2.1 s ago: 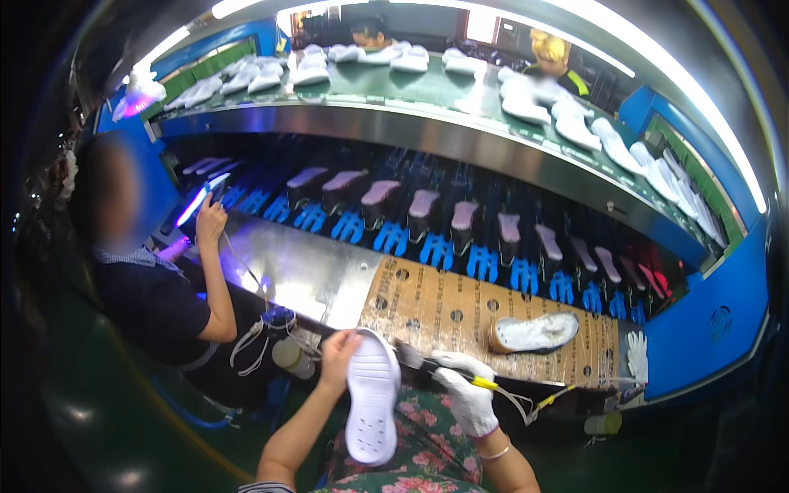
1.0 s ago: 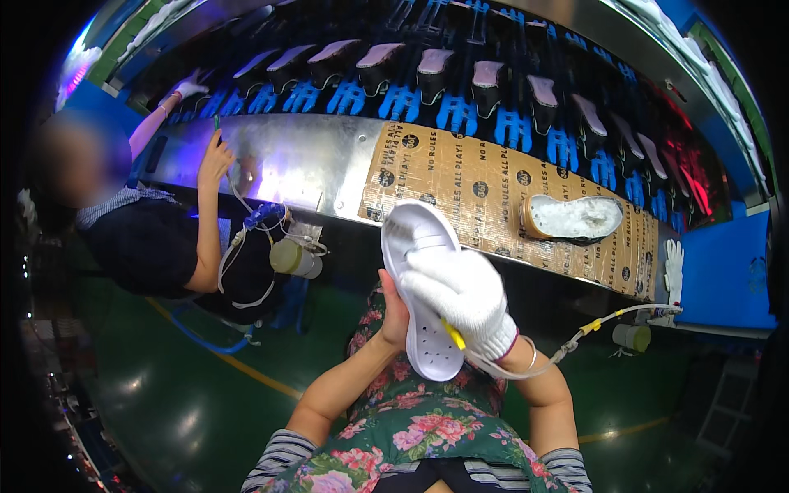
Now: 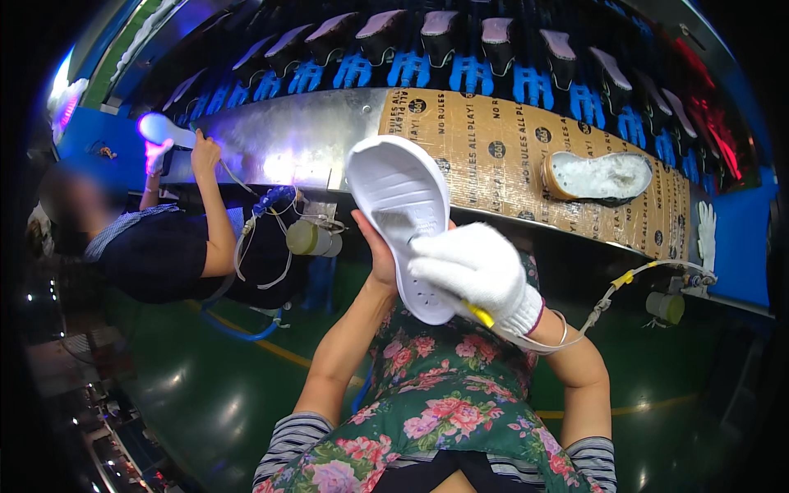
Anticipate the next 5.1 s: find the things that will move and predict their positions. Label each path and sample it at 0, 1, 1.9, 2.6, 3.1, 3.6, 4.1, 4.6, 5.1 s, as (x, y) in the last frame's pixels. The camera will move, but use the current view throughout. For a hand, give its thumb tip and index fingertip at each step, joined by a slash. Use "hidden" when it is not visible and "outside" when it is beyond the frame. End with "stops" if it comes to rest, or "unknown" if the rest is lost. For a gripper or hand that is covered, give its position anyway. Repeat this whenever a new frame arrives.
white shoe sole: (404, 229) (367, 202) (435, 219) (395, 140) (415, 248) (444, 246) (430, 228) (398, 208) (390, 189)
glue brush with yellow band and hose: (446, 279) (433, 320) (440, 308) (495, 233) (481, 239) (475, 244) (448, 272) (460, 269) (435, 303)
left hand: (339, 211)/(431, 191) (304, 200)/(391, 161) (394, 187)/(455, 204) (378, 124)/(415, 112) (370, 254)/(432, 234) (400, 257)/(454, 229) (394, 241)/(447, 221) (349, 224)/(416, 186) (343, 208)/(428, 176)
right hand: (430, 279)/(414, 265) (420, 318)/(407, 312) (421, 311)/(410, 300) (490, 234)/(485, 215) (463, 244)/(461, 223) (463, 241)/(451, 219) (431, 271)/(417, 252) (440, 278)/(432, 257) (428, 306)/(413, 291)

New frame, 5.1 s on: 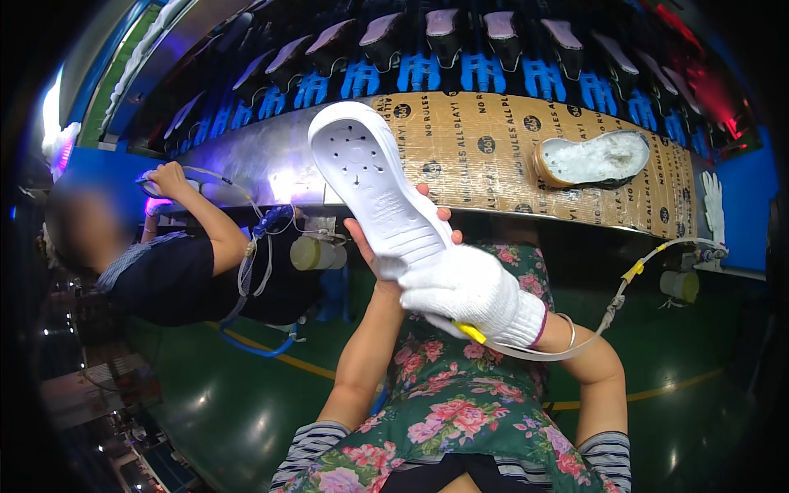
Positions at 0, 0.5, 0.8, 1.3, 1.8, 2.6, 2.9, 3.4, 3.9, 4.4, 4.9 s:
white shoe sole: (380, 197) (402, 185) (423, 187) (480, 201) (484, 219) (434, 168) (443, 200) (429, 201) (385, 139) hidden hidden
glue brush with yellow band and hose: (434, 306) (457, 284) (464, 297) (457, 307) (453, 334) (463, 282) (490, 245) (461, 307) (535, 260) (520, 249) (509, 245)
left hand: (336, 220)/(416, 179) (328, 213)/(425, 174) (332, 205)/(449, 199) (382, 188)/(478, 190) (395, 192)/(479, 204) (353, 177)/(462, 177) (385, 195)/(451, 182) (377, 199)/(447, 189) (284, 190)/(416, 119) outside unknown
right hand: (428, 309)/(409, 296) (439, 290)/(427, 278) (441, 306)/(433, 293) (444, 310)/(430, 300) (438, 336)/(424, 329) (442, 299)/(439, 287) (473, 250)/(468, 237) (445, 314)/(437, 304) (525, 269)/(520, 255) (507, 251)/(503, 236) (496, 246)/(491, 233)

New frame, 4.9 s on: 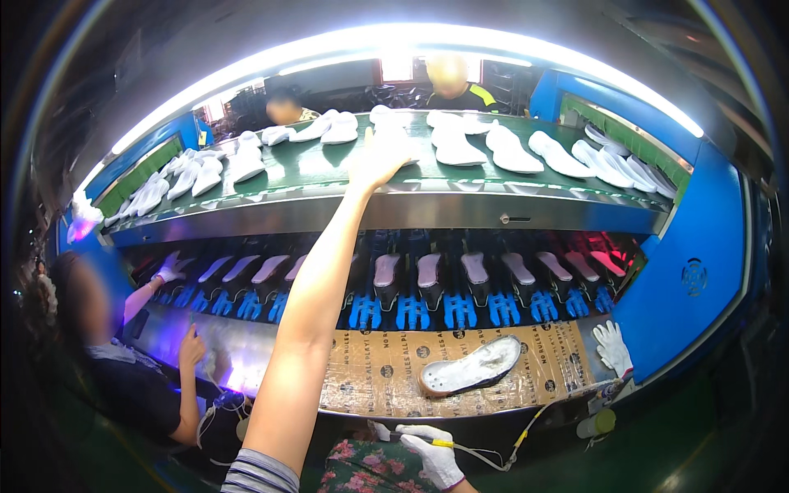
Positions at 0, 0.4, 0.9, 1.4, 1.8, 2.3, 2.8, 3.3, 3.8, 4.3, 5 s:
white shoe sole: (248, 159) (259, 160) (224, 221) (347, 465) (353, 464) (351, 445) (347, 449) (330, 439) (309, 417) (302, 410) (325, 410)
glue brush with yellow band and hose: (413, 438) (430, 430) (430, 424) (375, 432) (359, 440) (357, 430) (347, 452) (360, 456) (347, 468) (354, 463) (358, 481)
left hand: (401, 160)/(401, 135) (307, 166)/(276, 140) (205, 255)/(195, 246) (334, 417)/(342, 418) (322, 448)/(367, 446) (313, 435)/(361, 420) (305, 440)/(356, 426) (288, 430)/(338, 412) (276, 416)/(340, 412) (260, 408)/(309, 381) (278, 398)/(353, 404)
right hand: (402, 439)/(400, 430) (416, 434)/(416, 425) (422, 426)/(421, 418) (364, 441)/(362, 427) (350, 447)/(345, 437) (352, 432)/(338, 418) (342, 452)/(328, 442) (351, 463)/(340, 454) (342, 470)/(331, 462) (344, 469)/(333, 460) (344, 487)/(334, 479)

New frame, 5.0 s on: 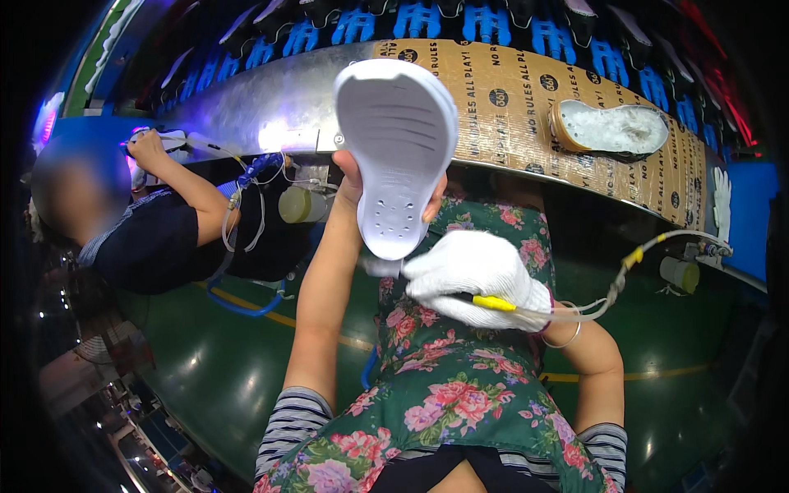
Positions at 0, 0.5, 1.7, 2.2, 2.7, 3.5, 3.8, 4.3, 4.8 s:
white shoe sole: (396, 163) (442, 176) (415, 199) (441, 203) (408, 184) (377, 143) (385, 128) (450, 132) (501, 154)
glue brush with yellow band and hose: (451, 292) (435, 282) (472, 212) (449, 236) (467, 225) (439, 268) (449, 282) (472, 272) (462, 272)
left hand: (309, 159)/(440, 149) (399, 145)/(457, 159) (356, 219)/(420, 186) (389, 228)/(448, 197) (351, 207)/(424, 161) (329, 168)/(415, 127) (320, 164)/(422, 119) (332, 151)/(470, 156) (380, 134)/(494, 140)
right hand: (428, 300)/(416, 293) (428, 288)/(410, 280) (449, 223)/(448, 200) (441, 236)/(411, 211) (448, 230)/(434, 209) (425, 271)/(409, 261) (432, 285)/(419, 275) (443, 278)/(434, 262) (444, 282)/(431, 268)

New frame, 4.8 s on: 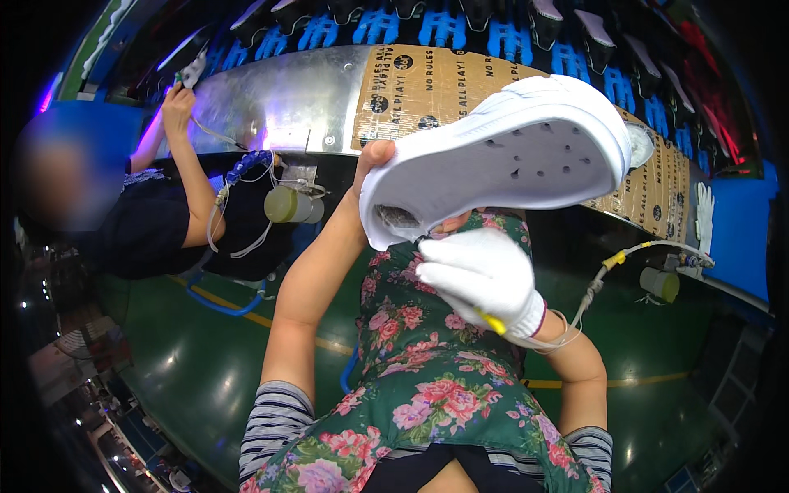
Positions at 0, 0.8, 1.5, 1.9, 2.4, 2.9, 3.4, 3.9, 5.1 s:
white shoe sole: (493, 163) (424, 122) (430, 152) outside hidden hidden hidden hidden hidden
white shoe sole: hidden hidden hidden hidden hidden hidden hidden (179, 18) (431, 231)
glue brush with yellow band and hose: (449, 276) (445, 276) (486, 210) (595, 211) (546, 199) (538, 208) (532, 203) (542, 182) (455, 213)
left hand: (377, 137)/(486, 149) (331, 126)/(451, 136) (366, 148)/(439, 138) outside unknown
right hand: (431, 286)/(419, 271) (420, 284)/(417, 267) (470, 212)/(467, 194) (584, 206)/(584, 189) (535, 196)/(533, 182) (526, 203)/(523, 189) (519, 200)/(517, 189) (533, 181)/(533, 165) (442, 218)/(427, 193)

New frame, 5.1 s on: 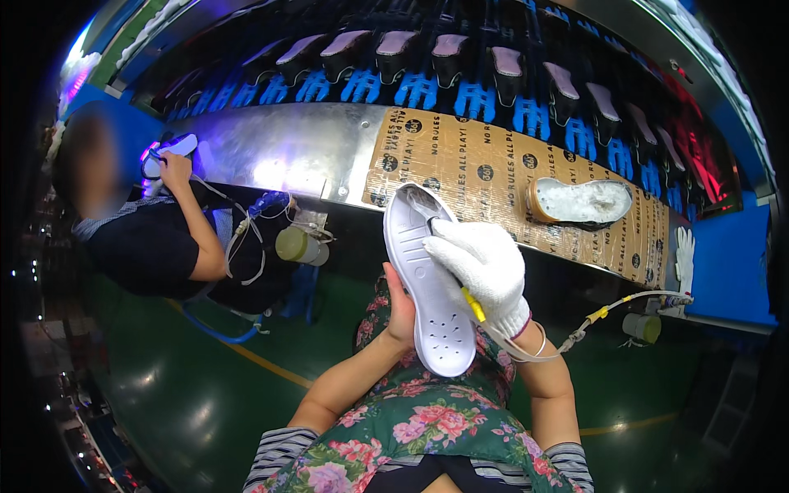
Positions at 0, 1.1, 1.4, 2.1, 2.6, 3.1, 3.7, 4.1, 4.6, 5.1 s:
white shoe sole: (429, 280) (386, 252) (365, 230) (360, 214) (397, 220) (436, 223) (379, 235) (404, 243) (426, 255) (404, 237)
glue brush with yellow band and hose: (452, 264) (436, 287) (428, 301) (415, 331) (423, 333) (429, 303) (459, 251) (459, 256) (453, 259) (423, 284)
left hand: (379, 260)/(440, 242) (324, 233)/(403, 212) (308, 233)/(404, 213) (298, 211)/(378, 170) (334, 197)/(432, 218) (416, 188)/(455, 209) (329, 222)/(379, 201) (358, 273)/(421, 243) (383, 270)/(432, 244) (366, 256)/(419, 231)
right hand: (441, 267)/(430, 246) (425, 289)/(415, 278) (411, 307)/(402, 296) (404, 329)/(392, 321) (406, 340)/(396, 332) (420, 308)/(413, 298) (455, 251)/(451, 236) (444, 269)/(443, 247) (439, 259)/(423, 236) (417, 280)/(406, 264)

